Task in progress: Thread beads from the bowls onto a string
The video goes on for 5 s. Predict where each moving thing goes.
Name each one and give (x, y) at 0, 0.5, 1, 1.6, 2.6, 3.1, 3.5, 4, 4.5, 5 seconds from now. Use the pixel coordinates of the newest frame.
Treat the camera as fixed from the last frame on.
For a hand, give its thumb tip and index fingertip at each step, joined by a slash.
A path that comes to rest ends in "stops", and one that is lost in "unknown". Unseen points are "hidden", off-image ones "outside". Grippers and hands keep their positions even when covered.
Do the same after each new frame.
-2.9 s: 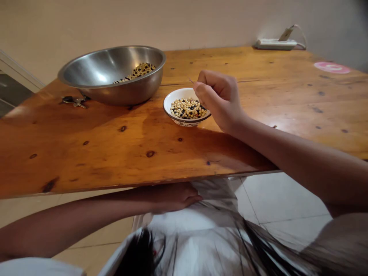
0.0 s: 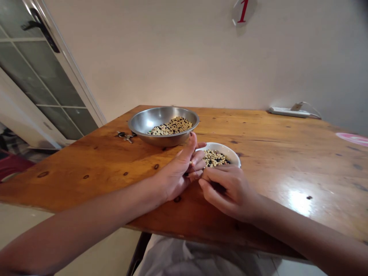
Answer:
thin needle with thread: (195, 169) (199, 165) (203, 161) (206, 152) (200, 165) (201, 165) (201, 165) (208, 151) (208, 150) (210, 154)
left hand: (195, 132)/(210, 150) (202, 137)/(211, 149) (206, 140)/(214, 148) (210, 148)/(208, 151) (185, 131)/(202, 135) (189, 132)/(206, 135) (191, 132)/(207, 137) (190, 136)/(203, 140) (206, 145)/(208, 145) (210, 153)/(209, 153)
right hand: (203, 181)/(215, 198) (203, 182)/(214, 196) (208, 168)/(215, 184) (207, 157)/(208, 160) (205, 169)/(216, 181) (209, 171)/(219, 182) (209, 172)/(218, 182) (211, 154)/(214, 166) (211, 153)/(214, 159) (208, 156)/(210, 160)

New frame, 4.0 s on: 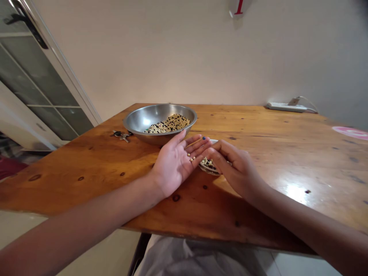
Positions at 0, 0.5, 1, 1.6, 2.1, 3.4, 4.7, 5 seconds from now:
thin needle with thread: (206, 148) (206, 147) (208, 151) (208, 142) (208, 149) (214, 145) (198, 168) (197, 169)
left hand: (188, 133)/(201, 136) (205, 142)/(206, 142) (208, 149)/(207, 149) (206, 145)/(203, 145) (206, 151)/(206, 151) (194, 131)/(199, 134) (191, 125)/(209, 129) (192, 127)/(210, 130)
right hand: (209, 151)/(213, 163) (209, 149)/(212, 156) (207, 153)/(209, 157) (215, 144)/(213, 145) (211, 151)/(207, 150) (216, 155)/(229, 168) (201, 177)/(218, 194) (199, 178)/(216, 195)

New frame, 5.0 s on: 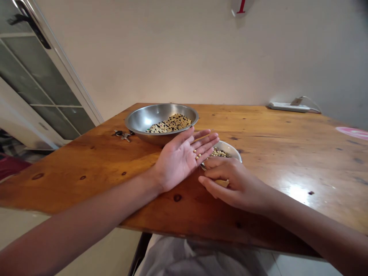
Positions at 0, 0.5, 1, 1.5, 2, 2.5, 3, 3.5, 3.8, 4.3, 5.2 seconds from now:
thin needle with thread: (198, 169) (198, 168) (199, 167) (199, 167) (197, 164) (201, 160) (204, 156) (206, 152) (208, 148) (207, 143) (202, 164)
small handful of yellow and black beads: (197, 154) (197, 155) (197, 155) (198, 156) (196, 154) (188, 159) hidden hidden hidden hidden (195, 155)
left hand: (194, 127)/(212, 130) (196, 129)/(214, 132) (196, 129)/(213, 131) (197, 130)/(215, 132) (194, 128)/(212, 130) (197, 137)/(203, 141) (198, 137)/(204, 146) (210, 146)/(210, 151) (208, 146)/(207, 150) (206, 141)/(205, 146) (189, 126)/(211, 133)
right hand: (201, 178)/(218, 196) (202, 176)/(216, 193) (201, 175)/(217, 194) (202, 176)/(217, 193) (201, 172)/(211, 187) (204, 169)/(211, 177) (207, 166)/(214, 174) (210, 158)/(215, 166) (210, 155)/(207, 155) (212, 153)/(208, 153) (212, 171)/(220, 184)

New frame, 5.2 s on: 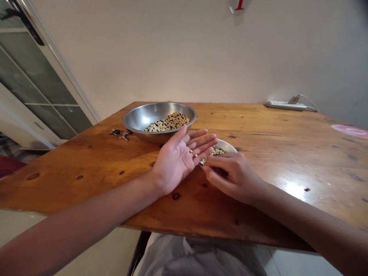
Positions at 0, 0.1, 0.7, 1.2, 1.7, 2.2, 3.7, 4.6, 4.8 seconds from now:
thin needle with thread: (200, 162) (200, 162) (201, 160) (199, 158) (203, 145) (204, 146) stops
left hand: (187, 124)/(209, 130) (188, 124)/(209, 130) (192, 126)/(209, 134) (188, 126)/(203, 130) (195, 135)/(204, 137) (196, 136)/(202, 137) (204, 140)/(209, 144) (209, 147)/(207, 147) (208, 146)/(205, 148)
right hand: (210, 169)/(218, 181) (210, 168)/(219, 181) (210, 166)/(219, 178) (206, 163)/(209, 172) (209, 154)/(208, 159) (208, 152)/(209, 159) (207, 153)/(209, 161) stops

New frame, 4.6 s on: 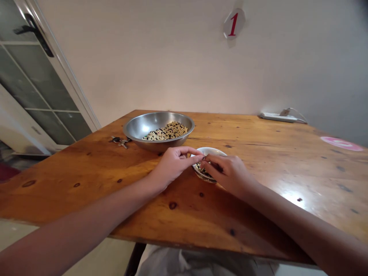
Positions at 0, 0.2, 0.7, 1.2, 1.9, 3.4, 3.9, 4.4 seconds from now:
thin needle with thread: (203, 157) (203, 157) (201, 156) (201, 152) (197, 172) (195, 175) (193, 176) (194, 173)
left hand: (205, 157)/(204, 157) (204, 156)/(202, 157) (201, 153)/(201, 154) (188, 139)/(195, 144) (182, 129)/(200, 134) (190, 137)/(205, 139) stops
right hand: (203, 164)/(204, 169) (203, 164)/(203, 169) (203, 162)/(203, 165) (206, 164)/(212, 175) (203, 182)/(218, 190) (202, 183)/(218, 197) (202, 186)/(216, 195) (200, 183)/(216, 193)

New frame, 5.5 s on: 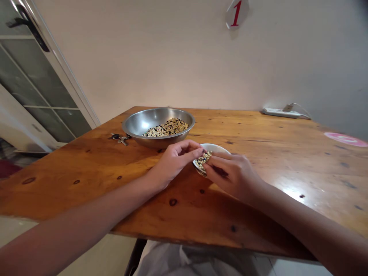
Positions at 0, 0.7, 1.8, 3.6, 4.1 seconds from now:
thin needle with thread: (204, 157) (204, 152) (206, 148) stops
left hand: (205, 148)/(205, 155) (203, 152)/(205, 148) (196, 145)/(196, 138) (165, 133)/(161, 134) (167, 119)/(164, 133)
right hand: (209, 164)/(216, 177) (208, 157)/(204, 156) (211, 155)/(209, 155) (209, 158)/(219, 172) (209, 159)/(219, 171)

